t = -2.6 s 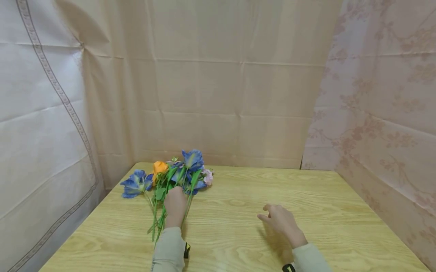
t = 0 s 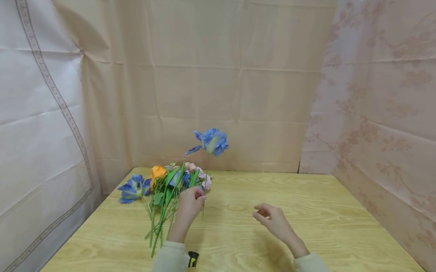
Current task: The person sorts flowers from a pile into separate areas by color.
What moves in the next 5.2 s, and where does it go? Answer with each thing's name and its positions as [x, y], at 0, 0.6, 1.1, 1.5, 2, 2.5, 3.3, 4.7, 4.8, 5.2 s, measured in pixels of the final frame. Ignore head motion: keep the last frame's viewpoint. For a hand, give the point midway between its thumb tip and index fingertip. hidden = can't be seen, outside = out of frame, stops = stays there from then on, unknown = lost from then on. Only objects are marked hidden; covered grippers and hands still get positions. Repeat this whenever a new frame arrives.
blue artificial iris: [211, 149] [240, 161] [238, 163] [235, 165] [252, 169] [279, 169] [311, 176] [311, 189] stops
left hand: [205, 197] [238, 215] [243, 216] [244, 216] [244, 220] [241, 221] [239, 224] [240, 229] stops
right hand: [254, 212] [240, 219] [239, 225] [243, 224] [266, 222] [292, 218] [327, 216] unknown

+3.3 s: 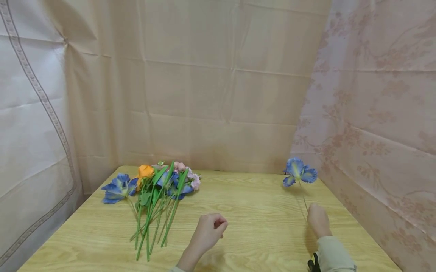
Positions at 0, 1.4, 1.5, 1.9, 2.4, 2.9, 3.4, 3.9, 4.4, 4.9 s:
blue artificial iris: [298, 177] [299, 190] stops
pink tulip with green leaves: [180, 189] [180, 189] [180, 189] [180, 189] [180, 189] [180, 189] [180, 189] [182, 189] [181, 187] [188, 186]
left hand: [229, 224] [230, 230] [230, 230] [227, 228] [208, 217] [180, 211] [173, 214] [172, 215] [173, 215] [176, 215]

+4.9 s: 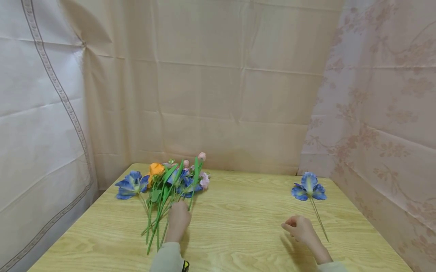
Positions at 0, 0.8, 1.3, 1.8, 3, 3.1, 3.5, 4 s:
pink tulip with green leaves: [195, 184] [218, 183] [231, 185] [239, 189] [241, 192] stops
left hand: [185, 213] [215, 216] [230, 222] [239, 229] [244, 230] stops
right hand: [284, 225] [277, 227] [264, 230] [245, 237] [241, 238] stops

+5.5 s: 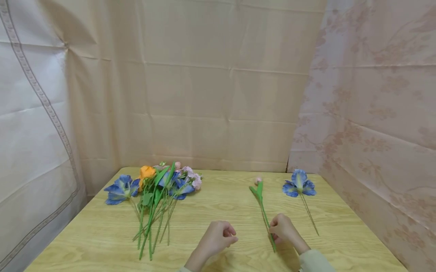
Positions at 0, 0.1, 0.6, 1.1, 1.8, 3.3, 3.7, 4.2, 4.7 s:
left hand: [237, 238] [237, 239] [237, 240] [233, 237] [194, 210] [168, 214] [165, 212] stops
right hand: [273, 231] [273, 231] [271, 232] [269, 232] [264, 232] [261, 234] stops

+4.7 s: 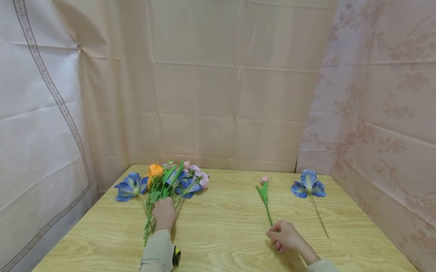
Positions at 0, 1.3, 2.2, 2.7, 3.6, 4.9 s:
pink peony spray: [199, 179] [195, 174] [188, 167] [196, 169] [202, 172] [233, 184]
left hand: [170, 207] [174, 202] [176, 202] [187, 201] [209, 203] [237, 221]
right hand: [267, 235] [267, 235] [267, 236] [266, 236] [260, 234] [236, 236]

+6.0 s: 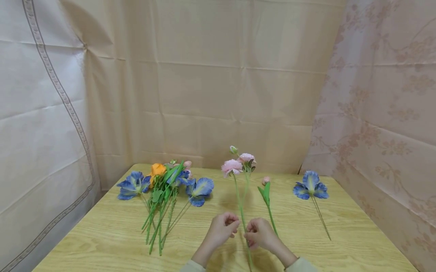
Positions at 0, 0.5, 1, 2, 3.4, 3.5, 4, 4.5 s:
pink peony spray: [240, 191] [243, 200] stops
left hand: [240, 222] [241, 225] [241, 227] [204, 205] [166, 211] [167, 209] [168, 208] [174, 207]

